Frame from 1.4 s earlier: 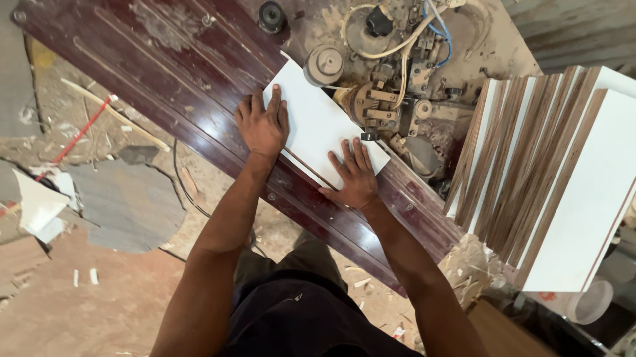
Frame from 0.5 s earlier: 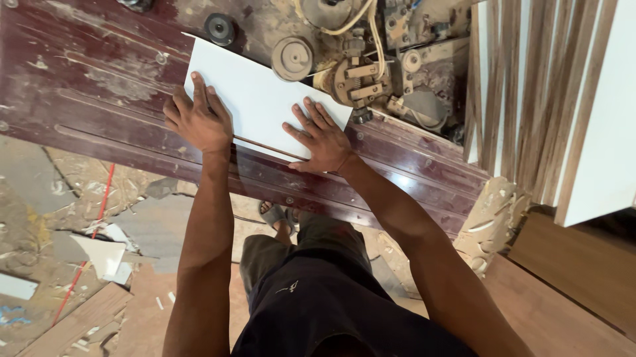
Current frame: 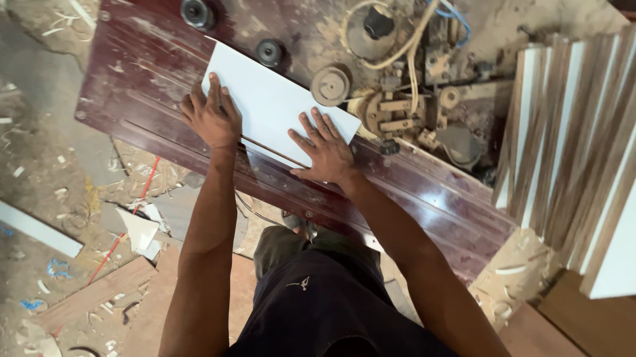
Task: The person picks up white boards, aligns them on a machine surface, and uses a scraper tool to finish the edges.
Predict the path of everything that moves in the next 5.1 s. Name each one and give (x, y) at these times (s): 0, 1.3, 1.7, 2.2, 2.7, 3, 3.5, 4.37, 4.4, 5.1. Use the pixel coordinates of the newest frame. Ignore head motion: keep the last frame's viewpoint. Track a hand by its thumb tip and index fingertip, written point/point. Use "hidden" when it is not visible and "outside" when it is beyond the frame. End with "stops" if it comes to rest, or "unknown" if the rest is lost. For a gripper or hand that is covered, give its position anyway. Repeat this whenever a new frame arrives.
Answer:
white grooved board: (278, 111) (157, 115) (190, 87) outside outside outside outside outside outside outside
left hand: (225, 90)/(213, 75) (118, 101)/(101, 81) (147, 68)/(136, 48) (39, 1)/outside outside outside outside outside outside outside
right hand: (292, 174)/(289, 130) (183, 182)/(182, 142) (209, 154)/(210, 117) (150, 56)/(130, 10) (258, 84)/(278, 65) (261, 81)/(277, 60) (228, 63)/(237, 40) (249, 102)/(255, 81) (249, 103)/(255, 82) (239, 110)/(247, 88)

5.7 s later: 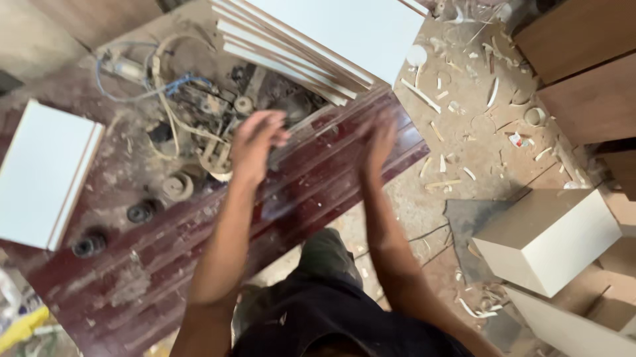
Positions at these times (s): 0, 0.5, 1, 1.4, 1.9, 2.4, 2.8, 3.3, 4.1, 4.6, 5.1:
white grooved board: (343, 30) (398, 73) (380, 205) (390, 151) (360, 152) (334, 154) (330, 155) (319, 158) (303, 170) (304, 164) (300, 157)
left hand: (275, 119)/(281, 114) (384, 105)/(372, 101) (349, 198)/(335, 197) (351, 154)/(332, 147) (328, 180)/(316, 176) (319, 176)/(307, 172) (316, 178)/(304, 173) (307, 180)/(295, 177) (287, 191)/(275, 188) (282, 190)/(271, 186) (274, 190)/(263, 187)
right hand: (374, 123)/(381, 115) (393, 141)/(391, 139) (418, 175)/(412, 168) (406, 168)/(410, 137) (400, 173)/(371, 156) (389, 171)/(363, 154) (385, 170)/(358, 155) (376, 173)/(350, 158) (359, 186)/(332, 170) (356, 184)/(328, 168) (352, 184)/(321, 170)

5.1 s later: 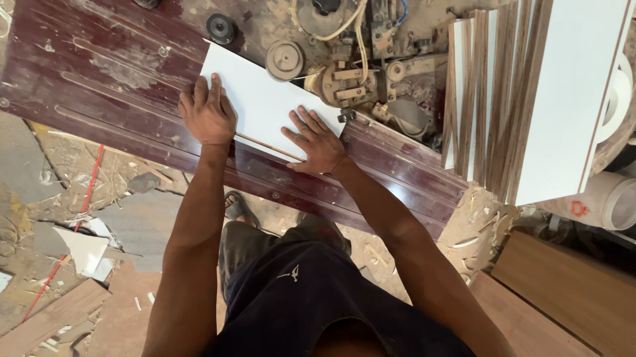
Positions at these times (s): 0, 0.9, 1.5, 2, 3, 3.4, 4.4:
white grooved board: (270, 104) (248, 97) (121, 62) outside (11, 46) outside outside
left hand: (222, 91)/(215, 75) (203, 88)/(194, 71) (79, 58)/(68, 39) outside outside outside outside
right hand: (290, 166)/(282, 127) (278, 160)/(268, 122) (176, 143)/(164, 100) (36, 115)/outside (87, 129)/(69, 87) (52, 106)/(40, 79) (148, 259)/(136, 254)

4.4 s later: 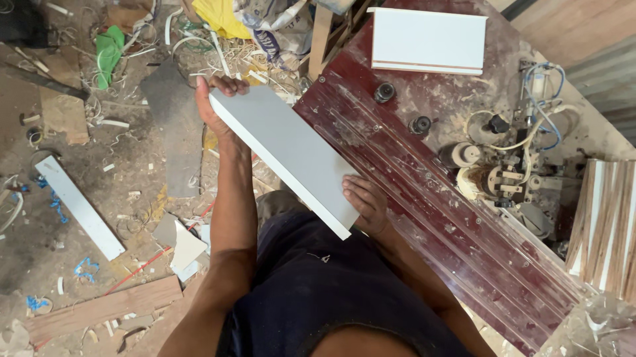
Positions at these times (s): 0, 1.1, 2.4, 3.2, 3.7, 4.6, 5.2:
white grooved board: (286, 154) (326, 186) (450, 64) (447, 31) (405, 27) stops
white grooved board: outside outside outside outside outside (599, 312) (491, 320)
left hand: (197, 82)/(226, 97) (423, 158)/(421, 165) (461, 69)/(464, 73) (459, 55)/(455, 59) (425, 60)/(424, 69) (545, 293)/(536, 276) (493, 308)/(479, 280)
right hand: (340, 202)/(345, 190) (373, 196)/(393, 189) (421, 276)/(420, 272) outside outside (502, 337)/(519, 334) (510, 330)/(513, 323)

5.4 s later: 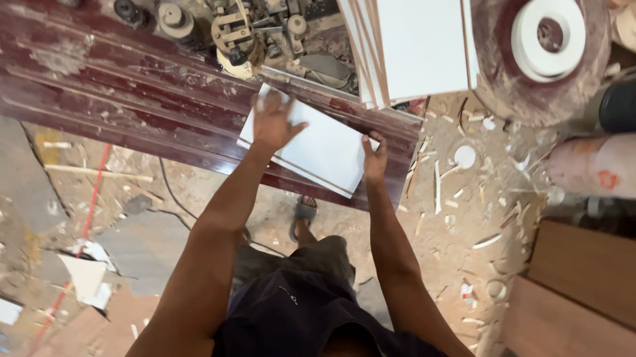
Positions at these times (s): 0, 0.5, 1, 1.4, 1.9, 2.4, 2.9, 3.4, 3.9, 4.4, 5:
white grooved board: (308, 141) (296, 122) (289, 116) (289, 114) (270, 113) (251, 108) (242, 104) (231, 97) (220, 96) (209, 92) (152, 75)
left hand: (305, 126)/(288, 98) (265, 119)/(253, 108) (257, 110)/(248, 101) (252, 106)/(243, 97) (234, 108)/(226, 99) (214, 103)/(206, 95) (206, 98)/(197, 89) (195, 89)/(187, 79) (185, 86)/(176, 75) (172, 84)/(161, 72) (116, 68)/(109, 59)
right hand: (363, 138)/(373, 131) (317, 171)/(308, 137) (315, 163)/(303, 130) (309, 159)/(299, 126) (291, 160)/(280, 127) (278, 158)/(266, 126) (267, 156)/(253, 121) (257, 148)/(243, 113) (249, 147)/(234, 112) (235, 140)/(220, 106) (177, 124)/(166, 90)

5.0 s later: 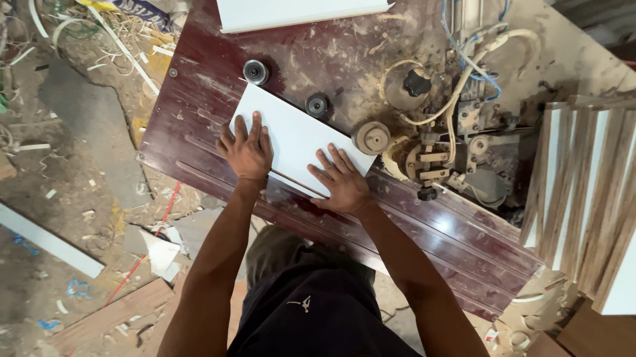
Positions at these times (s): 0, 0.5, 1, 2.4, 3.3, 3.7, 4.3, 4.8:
white grooved board: (298, 144) (240, 121) (177, 127) (183, 109) (257, 178) (300, 168) outside outside
left hand: (265, 130)/(257, 115) (200, 107)/(194, 91) (136, 117)/(117, 103) (126, 76)/(109, 75) (103, 78)/(150, 97) (151, 139)/(145, 93) outside outside
right hand: (312, 201)/(310, 165) (255, 180)/(250, 143) (218, 175)/(193, 138) (232, 123)/(253, 107) (321, 238)/(335, 236) (371, 179)/(388, 166) (416, 139)/(422, 130) (386, 201)/(385, 193)

